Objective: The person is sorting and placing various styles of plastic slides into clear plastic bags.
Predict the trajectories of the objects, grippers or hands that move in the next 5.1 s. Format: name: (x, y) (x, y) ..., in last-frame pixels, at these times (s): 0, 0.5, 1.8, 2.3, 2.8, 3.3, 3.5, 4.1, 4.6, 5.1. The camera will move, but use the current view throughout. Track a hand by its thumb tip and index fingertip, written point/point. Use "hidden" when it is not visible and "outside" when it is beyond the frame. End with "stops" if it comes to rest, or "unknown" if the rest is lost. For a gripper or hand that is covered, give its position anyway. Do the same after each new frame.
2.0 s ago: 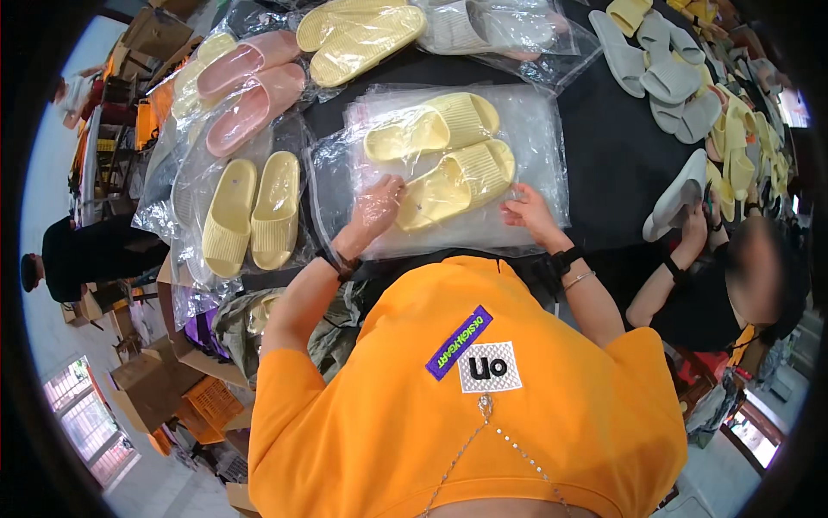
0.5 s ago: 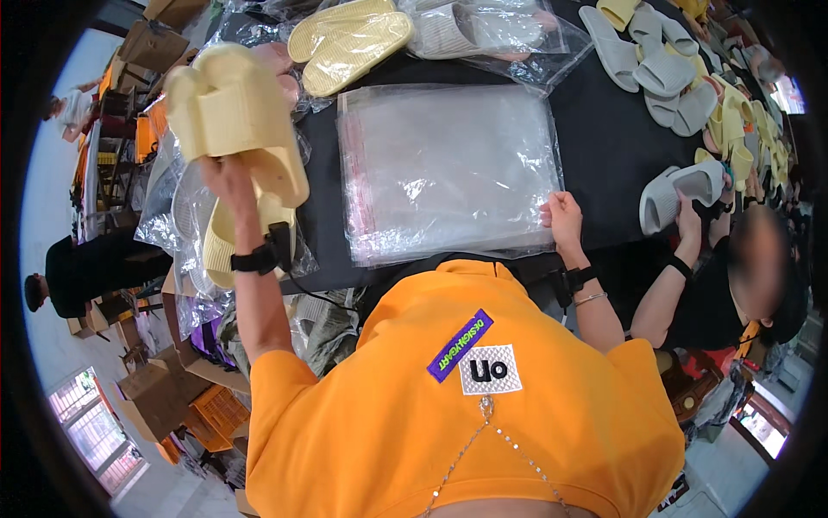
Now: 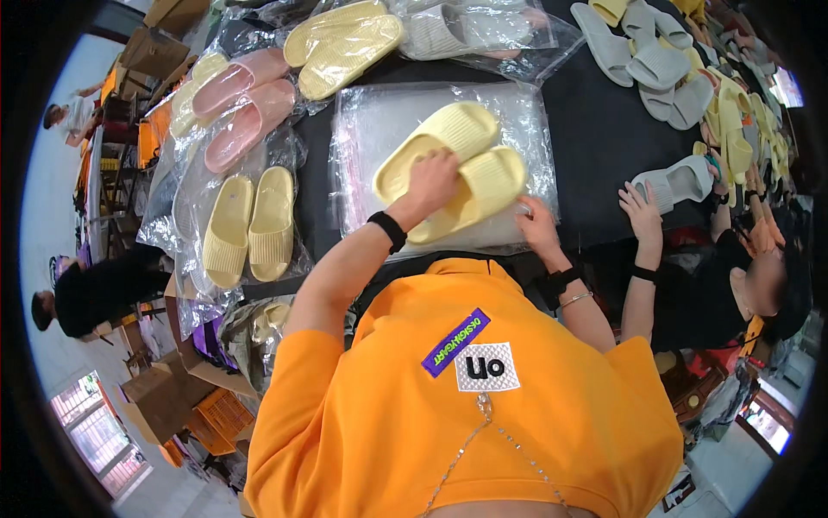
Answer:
pair of yellow slides: (453, 172) (452, 143) (417, 197) (404, 181) (476, 185) (636, 18) outside stops
left hand: (451, 173)/(450, 165) (444, 150)/(441, 143) (415, 205)/(412, 197) (394, 194)/(394, 184) (445, 196)/(453, 186) (420, 177)/(424, 163) (368, 176)/(357, 160) (375, 184)/(349, 177) (363, 171)/(348, 178) (370, 174)/(358, 174)
right hand: (518, 216)/(517, 200) (535, 225)/(524, 209) (515, 202)/(544, 176) (487, 215)/(504, 178) (509, 211)/(502, 174) (657, 66)/(684, 76) (570, 122)/(577, 114) (532, 153)/(539, 148) (525, 167)/(521, 159) (530, 173)/(521, 167)

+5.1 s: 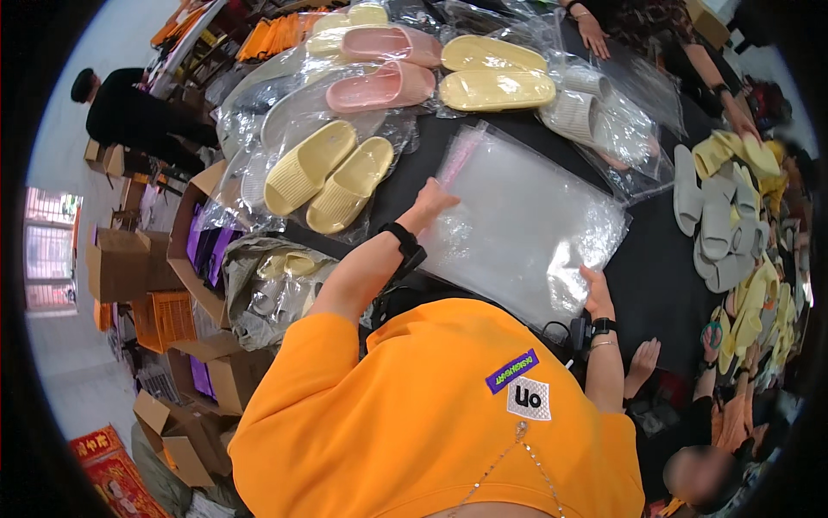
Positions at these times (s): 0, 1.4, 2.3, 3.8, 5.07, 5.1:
pair of yellow slides: (497, 74) (497, 74) (497, 74) (501, 206) (502, 213) (496, 211)
stack of clear plastic bags: (520, 225) (474, 216) (478, 212) (486, 215) stops
clear plastic bag: (494, 69) (494, 69) (494, 69) (485, 207) stops
left hand: (454, 196)/(442, 190) (405, 202)/(405, 193) (400, 209)/(375, 176) (382, 188)/(374, 177) (495, 210)/(501, 201) (492, 208)/(498, 201)
right hand: (581, 266)/(576, 258) (540, 242)/(551, 226) (553, 112)/(559, 110) (561, 242)/(568, 235) (559, 253)/(555, 253) (561, 253)/(557, 254)

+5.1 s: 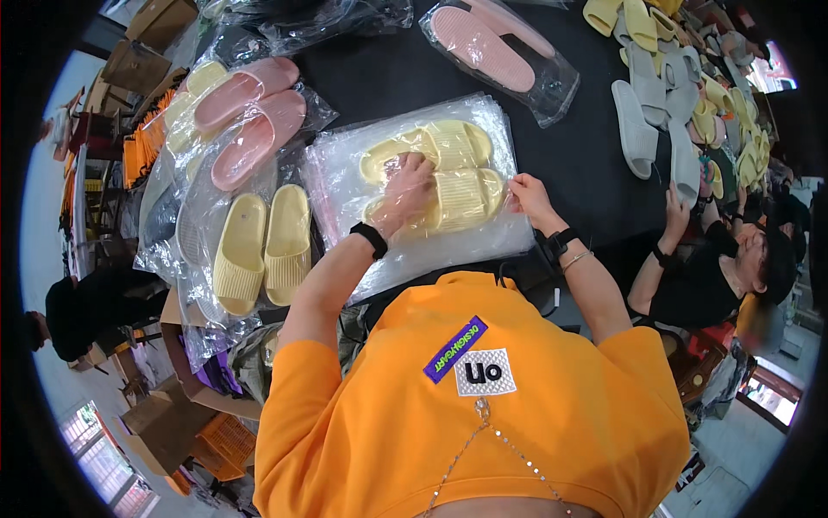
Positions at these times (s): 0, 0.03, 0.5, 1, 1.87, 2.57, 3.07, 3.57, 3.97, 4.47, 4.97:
pair of yellow slides: (436, 176) (430, 177) (374, 193) (315, 159) (274, 163) (380, 201) (447, 167) (445, 180) (381, 211) (435, 175) (456, 154)
clear plastic bag: (420, 185) (418, 186) (408, 186) (424, 161) (448, 182) (409, 173) (415, 190) (415, 189) (418, 187) hidden hidden
left hand: (428, 181)/(428, 171) (423, 181)/(425, 171) (361, 197)/(363, 185) (290, 172)/(284, 158) (228, 197)/(177, 160) (368, 194)/(364, 188) (432, 164)/(433, 154) (422, 184)/(423, 169) (357, 219)/(355, 205) (390, 190)/(392, 173) (403, 170)/(403, 159)
right hand: (511, 183)/(507, 184) (512, 181)/(509, 184) (515, 185)/(512, 179) (523, 219)/(515, 192) (507, 207)/(520, 211) (515, 170)/(504, 161) (499, 221)/(492, 211) (506, 222)/(500, 199) (510, 222)/(504, 195) (477, 242)/(470, 204) (477, 215)/(476, 186)

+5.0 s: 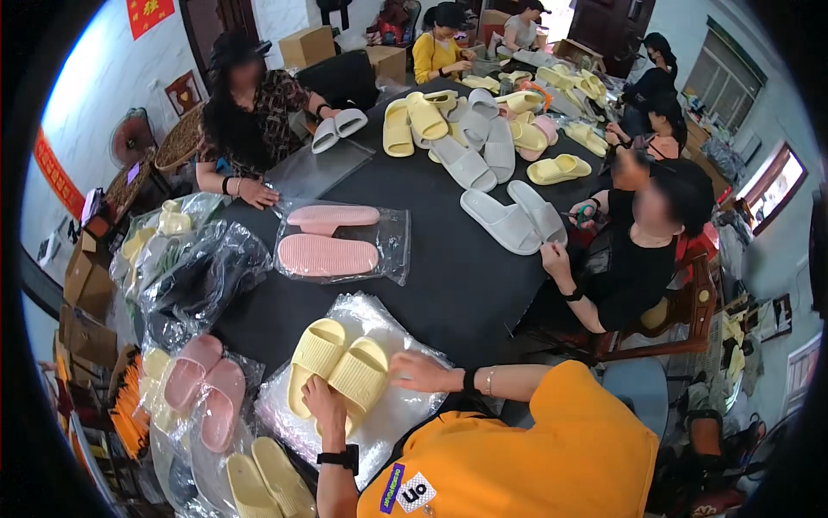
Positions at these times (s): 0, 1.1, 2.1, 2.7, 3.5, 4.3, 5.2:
pair of yellow slides: (336, 376) (398, 190) stops
pair of yellow slides: (268, 482) (268, 482) (265, 501) (337, 401) (350, 388) (349, 394) (325, 409)
clear plastic bag: (265, 475) (265, 475) (254, 494) (329, 412) (340, 402) (346, 397) (342, 395)
left hand: (330, 388)/(324, 381) (355, 410)/(338, 399) (254, 516)/(251, 517) (379, 467)/(386, 461) (283, 442)/(280, 443) (322, 405)/(317, 398) (338, 409)/(332, 403)
right hand: (400, 387)/(385, 368) (385, 296)/(378, 279) (409, 411)/(385, 401) (375, 376)/(370, 374) (392, 360)/(389, 352) (387, 344)/(387, 351) (395, 327)/(393, 332)

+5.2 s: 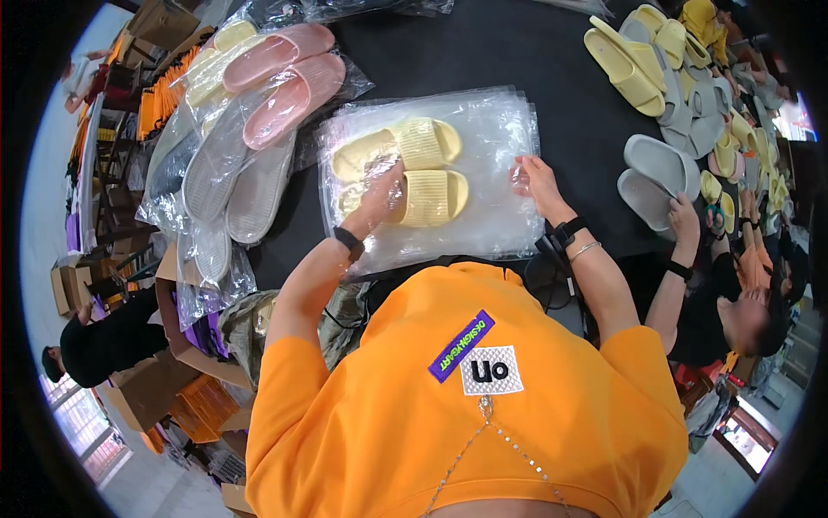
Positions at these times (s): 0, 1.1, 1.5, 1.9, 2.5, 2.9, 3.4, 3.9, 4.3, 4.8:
pair of yellow slides: (401, 172) (411, 143) (403, 175) (404, 176) (473, 171) (401, 112) (391, 186) (409, 185) (542, 156) (679, 109)
clear plastic bag: (420, 172) (433, 184) (435, 175) (436, 174) (431, 170) (437, 177) (434, 177) hidden hidden hidden
left hand: (404, 183)/(404, 172) (397, 155)/(392, 138) (404, 184)/(404, 174) (403, 185)/(402, 176) (476, 181)/(480, 170) (404, 113)/(405, 104) (386, 199)/(389, 186) (398, 202)/(397, 192) (425, 185)/(423, 160) (386, 188)/(387, 179)
right hand: (524, 158)/(516, 160) (506, 189)/(507, 164) (508, 145)/(520, 131) (518, 105)/(516, 107) (515, 233)/(512, 227) (512, 232)/(517, 223) (484, 241)/(506, 195) (474, 203)/(482, 159) (590, 169)/(588, 153) (589, 147)/(600, 127)

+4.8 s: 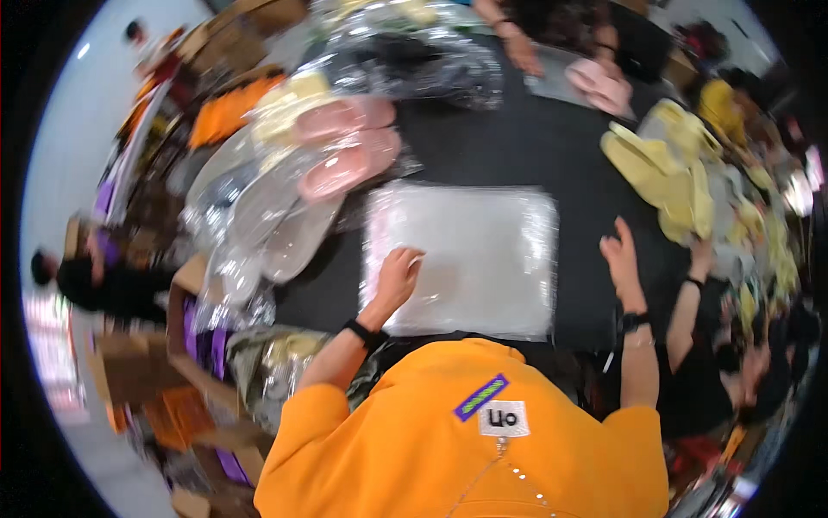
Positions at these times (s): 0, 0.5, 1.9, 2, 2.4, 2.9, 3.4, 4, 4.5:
pair of pink slides in a clear bag: (347, 142) (347, 142) (474, 253) stops
left hand: (417, 262)/(420, 254) (304, 202)/(282, 209) (363, 283)/(359, 276) (357, 253)/(351, 244) (370, 241)/(360, 236) (378, 223)/(370, 215) (376, 213)/(372, 215) (396, 265)/(407, 256) (470, 258)/(482, 233)
right hand: (601, 241)/(612, 224) (506, 312)/(502, 292) (539, 274)/(543, 264) (533, 277)/(538, 263) (534, 281)/(537, 270) (531, 284)/(533, 270) (521, 291)/(530, 270) (534, 280)/(536, 267) (534, 280)/(534, 271)

